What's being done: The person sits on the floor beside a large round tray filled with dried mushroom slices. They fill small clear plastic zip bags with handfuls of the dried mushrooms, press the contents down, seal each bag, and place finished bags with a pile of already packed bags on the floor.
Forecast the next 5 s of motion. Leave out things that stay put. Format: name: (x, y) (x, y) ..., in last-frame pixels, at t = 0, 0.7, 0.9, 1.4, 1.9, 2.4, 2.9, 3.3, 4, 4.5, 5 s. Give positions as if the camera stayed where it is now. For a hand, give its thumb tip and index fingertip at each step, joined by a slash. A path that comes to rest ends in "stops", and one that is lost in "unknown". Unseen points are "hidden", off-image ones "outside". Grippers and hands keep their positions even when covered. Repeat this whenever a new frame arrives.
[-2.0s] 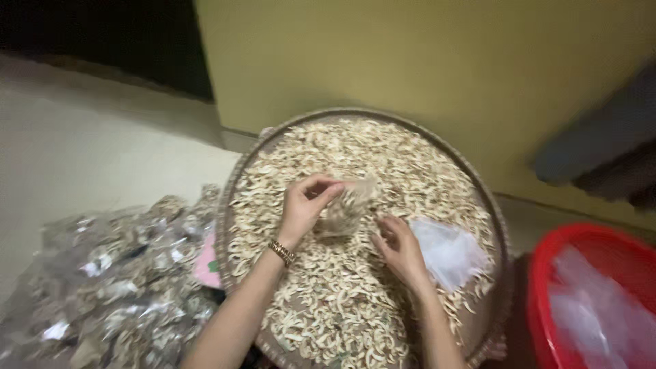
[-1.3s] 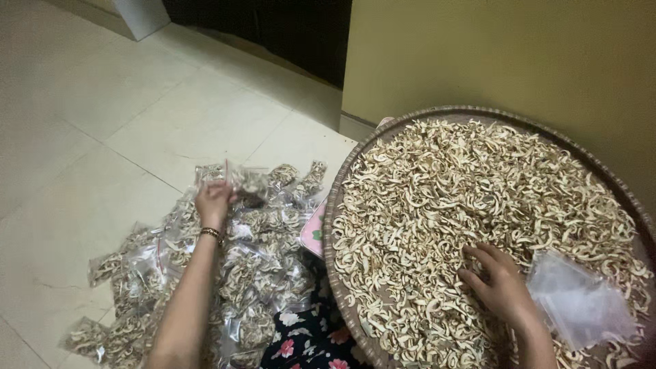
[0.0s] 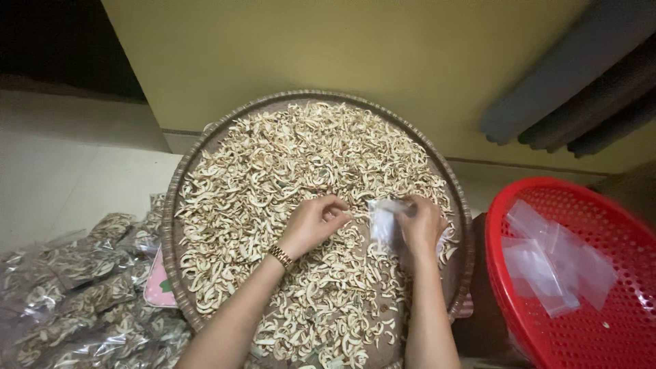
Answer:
clear zip bag of dried mushrooms: (383, 223) (343, 200) (342, 200) (344, 212) (346, 217) (353, 204) (342, 219) (343, 220) (334, 215) (316, 198) (315, 197)
left hand: (349, 217)/(347, 212) (354, 237)/(341, 169) (354, 232)/(339, 172) (361, 235)/(345, 177) (358, 247)/(359, 191) (335, 232)/(330, 170) (360, 248)/(351, 186) (361, 243)/(350, 195) (349, 235)/(348, 191) (340, 212)/(325, 175) (338, 215)/(321, 172)
right hand: (395, 211)/(406, 201) (343, 214)/(342, 211) (340, 217)/(339, 210) (358, 206)/(353, 204) (349, 226)/(345, 212) (378, 204)/(378, 200) (349, 216)/(351, 216) (350, 211)/(354, 217) (343, 221)/(339, 213) (326, 259)/(338, 214) (315, 304)/(301, 246)

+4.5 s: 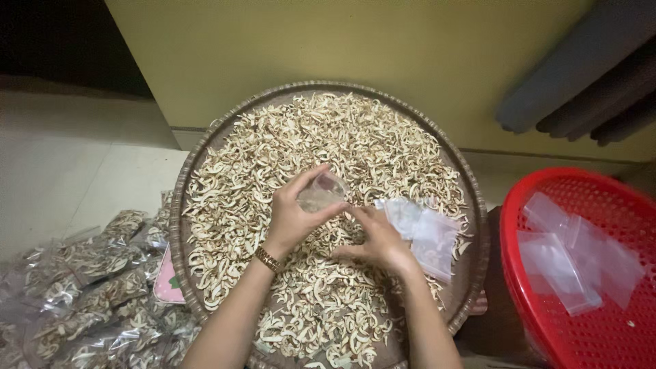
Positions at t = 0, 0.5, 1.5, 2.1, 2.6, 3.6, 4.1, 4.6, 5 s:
handful of dried mushroom slices: hidden hidden hidden (345, 165) (333, 179) (345, 182) hidden hidden hidden
handful of dried mushroom slices: hidden hidden hidden hidden hidden hidden hidden (361, 177) (327, 173)
left hand: (345, 208)/(329, 169) (343, 211)/(325, 167) (343, 216)/(328, 171) (345, 216)/(328, 169) (344, 212)/(322, 170) (333, 196)/(315, 162) (337, 202)/(310, 155) (344, 214)/(325, 164) (343, 211)/(319, 165)
right hand: (332, 256)/(345, 209) (322, 302)/(306, 243) (361, 268)/(341, 239) (334, 179)/(338, 153) (333, 186)/(326, 169) (350, 198)/(349, 178) (320, 262)/(313, 226) (355, 189)/(347, 170) (337, 178)/(334, 161)

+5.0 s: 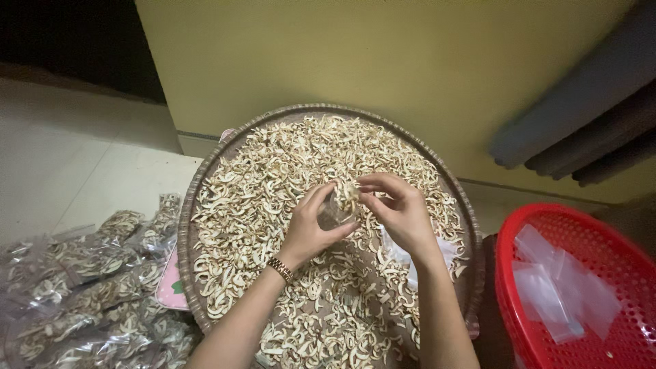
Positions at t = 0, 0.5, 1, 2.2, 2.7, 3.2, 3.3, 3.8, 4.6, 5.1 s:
clear zip bag of dried mushrooms: (338, 208) (340, 211) (339, 214) (346, 205) (344, 205) (340, 197) (338, 198) (332, 192) (345, 206) (351, 204)
left hand: (357, 228)/(337, 183) (360, 232)/(341, 177) (359, 233)/(342, 185) (337, 203)/(341, 193) (306, 184)/(335, 184) (328, 201)/(325, 192) (326, 200)/(324, 193) (315, 186)/(331, 192) (329, 200)/(332, 195) (338, 205)/(340, 198)
right hand: (359, 197)/(356, 181) (362, 212)/(360, 199) (355, 216)/(351, 205) (368, 210)/(362, 208) (369, 210)/(358, 206) (368, 213)/(365, 203) (371, 212)/(370, 198) (359, 217)/(356, 210) (377, 212)/(371, 207) (391, 206)/(393, 199)

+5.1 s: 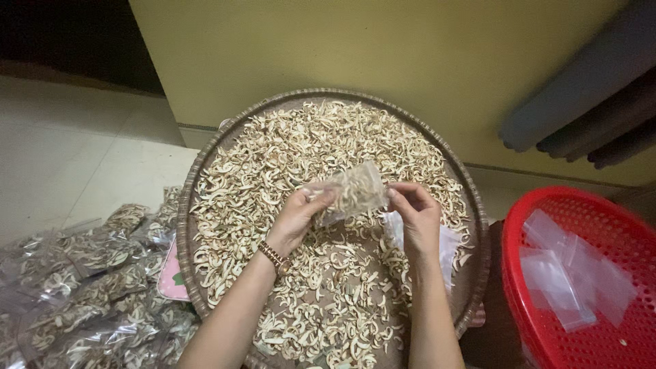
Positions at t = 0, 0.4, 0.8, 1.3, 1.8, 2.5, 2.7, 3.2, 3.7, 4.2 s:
clear zip bag of dried mushrooms: (348, 193) (347, 191) (341, 199) (328, 187) (332, 190) (332, 200) (330, 200) (343, 202) (352, 209) (344, 208)
handful of dried mushroom slices: hidden hidden hidden hidden hidden (375, 209) (377, 209) (388, 201) (377, 200) (373, 204)
left hand: (334, 194)/(337, 186) (333, 194)/(337, 187) (333, 193)/(336, 185) (320, 186)/(319, 171) (322, 189)/(319, 174) (331, 200)/(323, 181) (327, 197)/(320, 179) (334, 196)/(326, 176) (370, 242)/(342, 172) (367, 230)/(346, 186)
right hand: (389, 194)/(392, 186) (399, 188)/(384, 187) (372, 197)/(356, 204) (368, 197)/(369, 192) (316, 238)/(328, 208) (363, 212)/(367, 201) (365, 220)/(367, 208) (377, 205)/(385, 193) (371, 213)/(378, 204) (374, 215)/(375, 207)

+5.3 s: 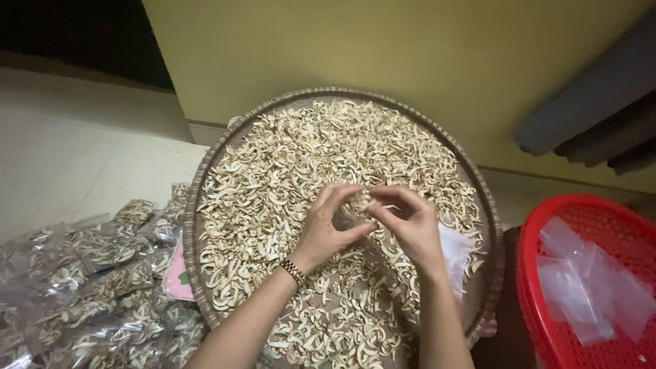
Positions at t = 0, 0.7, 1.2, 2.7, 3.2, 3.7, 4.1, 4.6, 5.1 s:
clear zip bag of dried mushrooms: (351, 210) (351, 208) (358, 210) (353, 191) (355, 215) (354, 216) (348, 234) (286, 195) (63, 269)
left hand: (374, 229)/(364, 186) (361, 219)/(349, 181) (370, 234)/(345, 168) (325, 182)/(344, 183) (359, 211)/(360, 199) (348, 200)/(355, 196) (352, 210)/(354, 206) (253, 175)/(258, 172) (15, 288)/(33, 288)
right hand: (371, 208)/(373, 190) (342, 231)/(347, 220) (362, 210)/(358, 209) (384, 199)/(377, 193) (384, 206)/(378, 215) (382, 213)/(379, 213) (375, 216)/(373, 219) (342, 238)/(347, 215) (337, 244)/(340, 225)

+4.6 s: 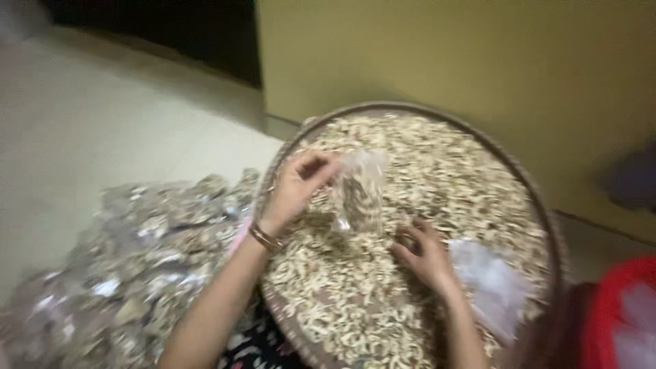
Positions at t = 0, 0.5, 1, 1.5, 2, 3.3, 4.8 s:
clear zip bag of dried mushrooms: (358, 191) (162, 216) hidden hidden hidden hidden hidden
small clear plastic zip bag: (500, 300) (500, 300) (500, 300) (497, 300) (473, 264) (415, 215) (433, 229)
left hand: (333, 167)/(337, 166) (129, 222)/(139, 225) (172, 204)/(160, 188) (444, 228)/(444, 213) (434, 238)/(436, 227) (443, 249)/(414, 175) (403, 237)/(425, 194)
right hand: (395, 246)/(404, 226) (390, 251)/(395, 234) (399, 242)/(405, 227) (500, 277)/(521, 259) (508, 248)/(513, 238) (430, 220)/(433, 218) (454, 232)/(452, 223)

